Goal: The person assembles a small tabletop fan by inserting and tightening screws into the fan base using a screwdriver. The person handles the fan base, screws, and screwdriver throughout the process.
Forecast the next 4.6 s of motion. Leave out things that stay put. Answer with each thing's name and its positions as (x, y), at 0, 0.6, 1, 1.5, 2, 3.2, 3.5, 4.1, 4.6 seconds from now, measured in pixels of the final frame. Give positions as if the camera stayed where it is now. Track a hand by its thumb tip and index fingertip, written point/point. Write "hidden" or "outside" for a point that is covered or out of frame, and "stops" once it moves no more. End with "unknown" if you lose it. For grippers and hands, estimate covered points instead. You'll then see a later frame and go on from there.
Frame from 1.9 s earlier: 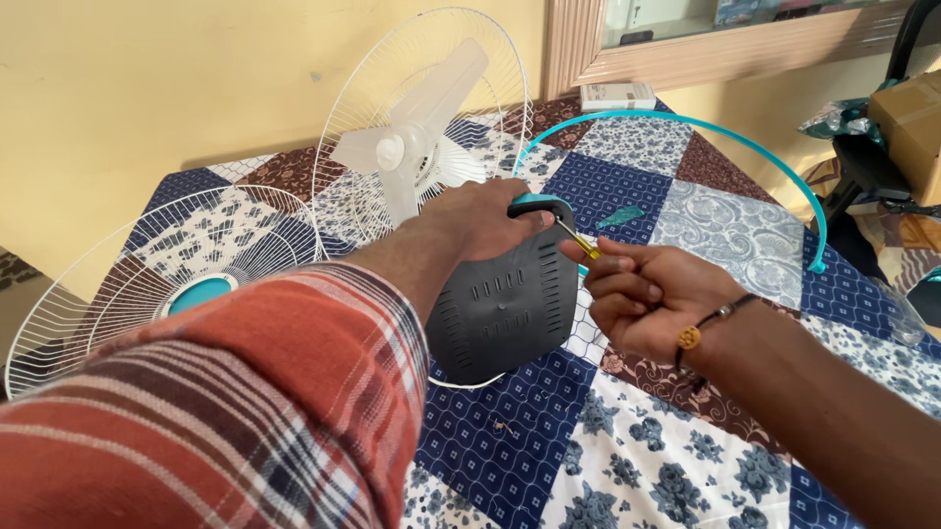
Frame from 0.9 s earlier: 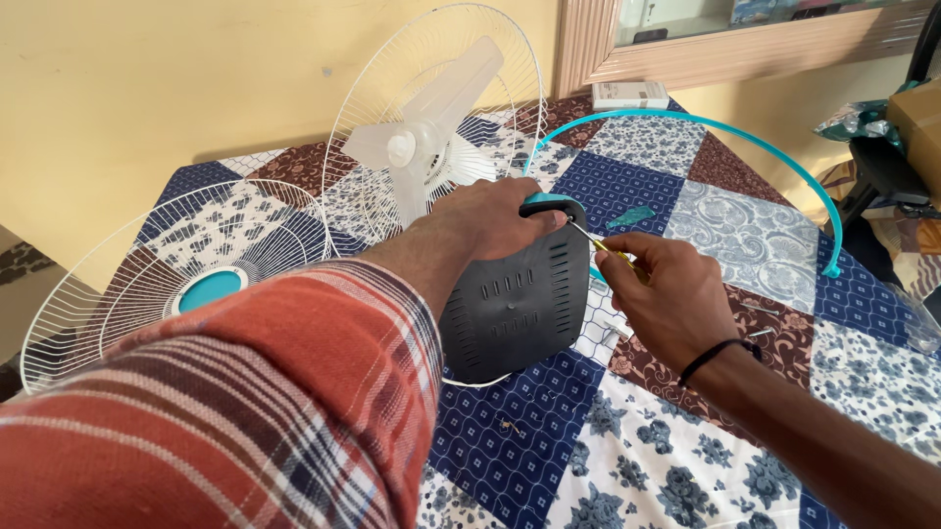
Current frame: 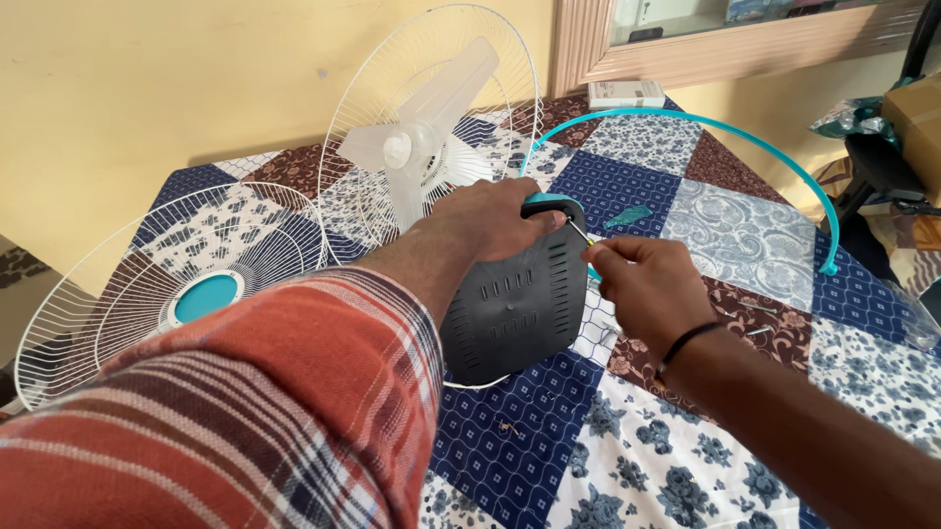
yellow-handled screwdriver: (594, 247) (602, 261) (610, 256) (609, 253) (603, 254) (600, 254) (599, 255) (592, 248) (601, 269)
right hand: (601, 253)/(585, 261) (616, 260)/(589, 282) (601, 259)/(600, 259) (605, 258)/(604, 262) (600, 259)/(596, 266) (601, 260)/(603, 260) (600, 263)/(602, 263) (607, 250)/(580, 265) (613, 257)/(578, 280)

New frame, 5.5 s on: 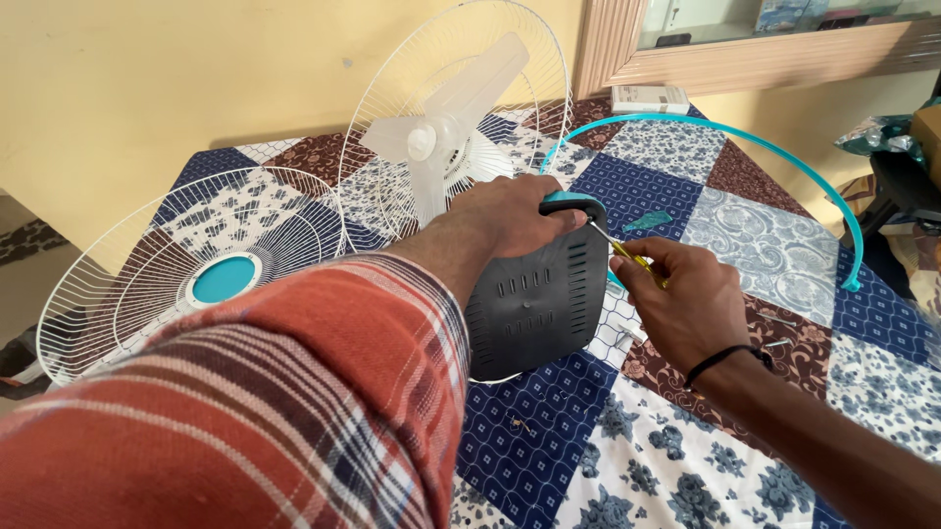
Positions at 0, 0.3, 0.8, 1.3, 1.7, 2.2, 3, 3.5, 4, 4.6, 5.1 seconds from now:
yellow-handled screwdriver: (623, 253) (624, 251) (615, 256) (640, 268) (640, 260) (634, 259) (627, 258) (612, 255) (604, 236) (610, 242) (622, 254)
right hand: (621, 262)/(622, 261) (620, 259)/(622, 250) (631, 251)/(595, 260) (651, 261)/(618, 277) (630, 270)/(626, 244) (628, 268)/(617, 237) (621, 268)/(615, 245) (610, 265)/(607, 238) (614, 256)/(596, 237) (635, 238)/(589, 231) (625, 265)/(614, 249)

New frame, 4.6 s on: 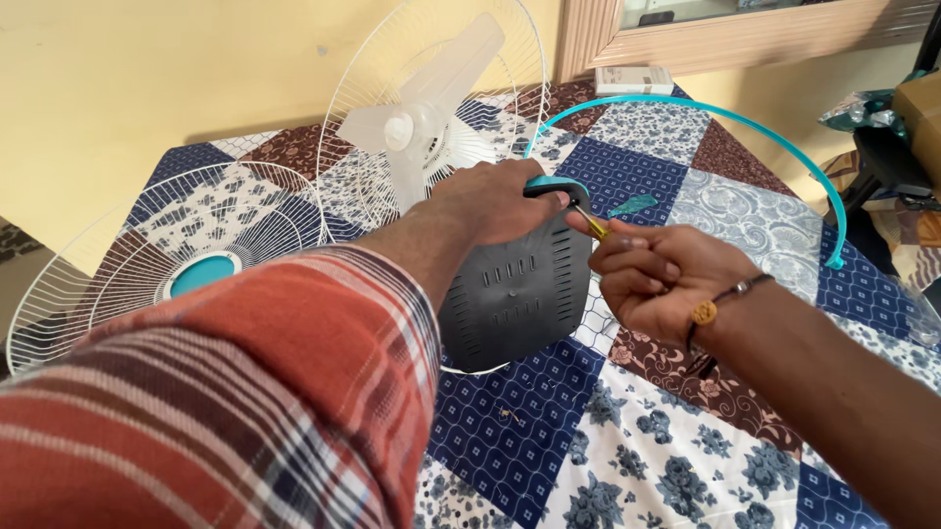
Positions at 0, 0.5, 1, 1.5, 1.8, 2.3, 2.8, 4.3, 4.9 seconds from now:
yellow-handled screwdriver: (595, 226) (608, 238) (610, 242) (608, 236) (610, 233) (607, 239) (607, 245) (608, 241) (587, 228)
right hand: (621, 221)/(575, 216) (611, 248)/(600, 233) (603, 249)/(595, 226) (598, 241)/(589, 213) (606, 244)/(598, 216) (603, 250)/(591, 219) (607, 255)/(602, 219) (596, 248)/(596, 230) (590, 233)/(571, 219)

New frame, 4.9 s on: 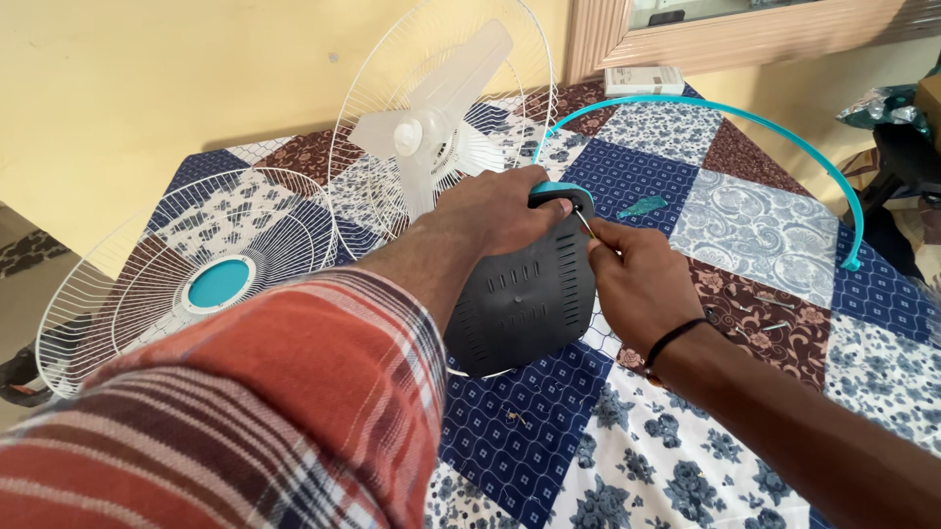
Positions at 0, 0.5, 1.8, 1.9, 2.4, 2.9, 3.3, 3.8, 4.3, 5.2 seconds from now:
yellow-handled screwdriver: (594, 235) (592, 234) (618, 253) (617, 252) (614, 249) (603, 247) (594, 240) (598, 242) (617, 241) (610, 249)
right hand: (597, 240)/(578, 226) (614, 228)/(578, 228) (615, 266)/(616, 248) (609, 263)/(618, 248) (610, 262)/(611, 245) (599, 260)/(587, 222) (593, 243)/(583, 216) (616, 230)/(576, 224) (619, 259)/(611, 248) (602, 259)/(600, 236)

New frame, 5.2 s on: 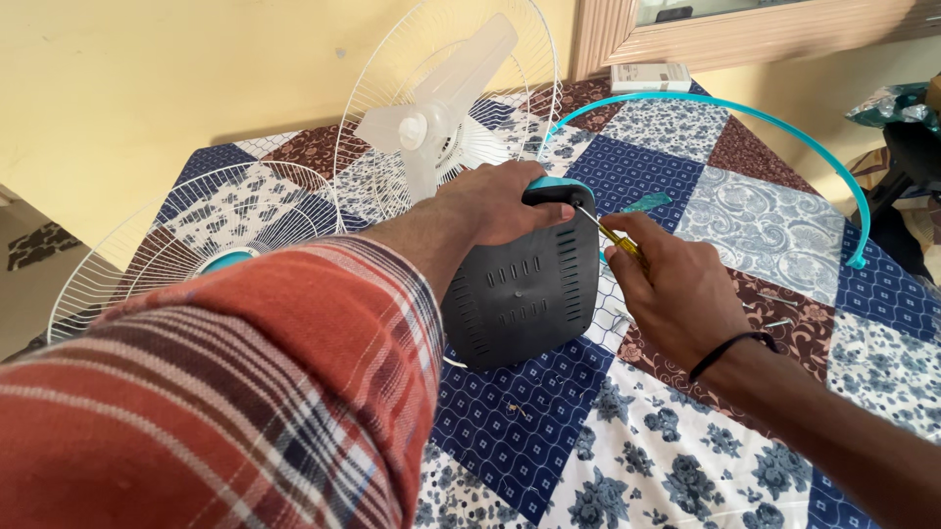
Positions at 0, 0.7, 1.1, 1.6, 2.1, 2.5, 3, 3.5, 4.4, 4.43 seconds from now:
yellow-handled screwdriver: (616, 238) (597, 226) (602, 231) (636, 249) (632, 227) (635, 241) (626, 243) (618, 245) (607, 235) (607, 235)
right hand: (608, 248)/(606, 226) (603, 235)/(577, 229) (619, 220)/(576, 216) (640, 231)/(610, 257) (625, 245)/(622, 219) (626, 254)/(628, 225) (615, 255)/(622, 229) (605, 256)/(606, 229) (607, 241)/(601, 235) (607, 241)/(600, 232)

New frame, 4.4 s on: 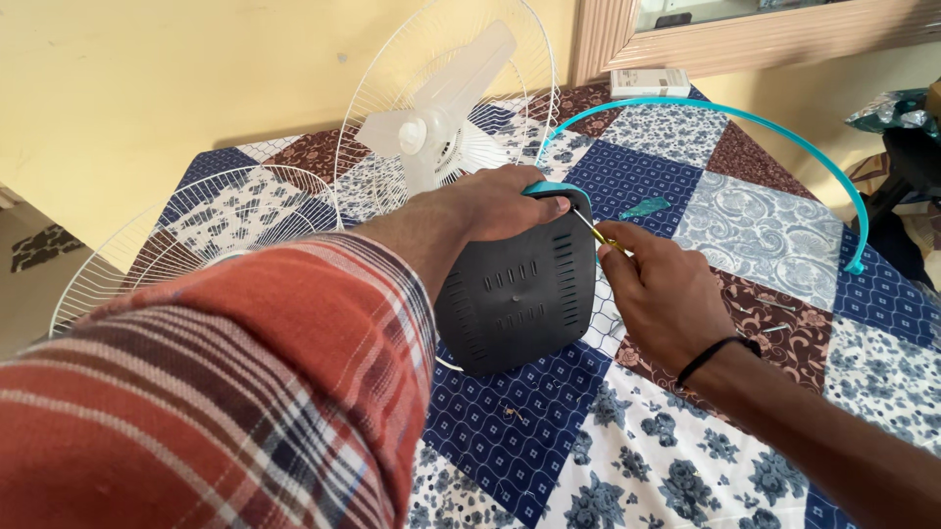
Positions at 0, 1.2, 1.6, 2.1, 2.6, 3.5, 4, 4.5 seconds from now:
yellow-handled screwdriver: (603, 240) (605, 238) (635, 225) (620, 236) (615, 238) (593, 227) (590, 228) (631, 226)
left hand: (566, 204)/(543, 198) (567, 199)/(545, 189) (559, 206)/(546, 162) (569, 203)/(552, 183) (565, 199)/(550, 183) (564, 200)/(546, 183) (560, 201)/(541, 185) (559, 199)/(550, 177)
right hand: (602, 245)/(596, 237) (623, 231)/(580, 231) (648, 235)/(638, 236) (614, 249)/(612, 223) (610, 250)/(606, 225) (598, 234)/(578, 225) (611, 225)/(578, 221) (640, 230)/(620, 243)

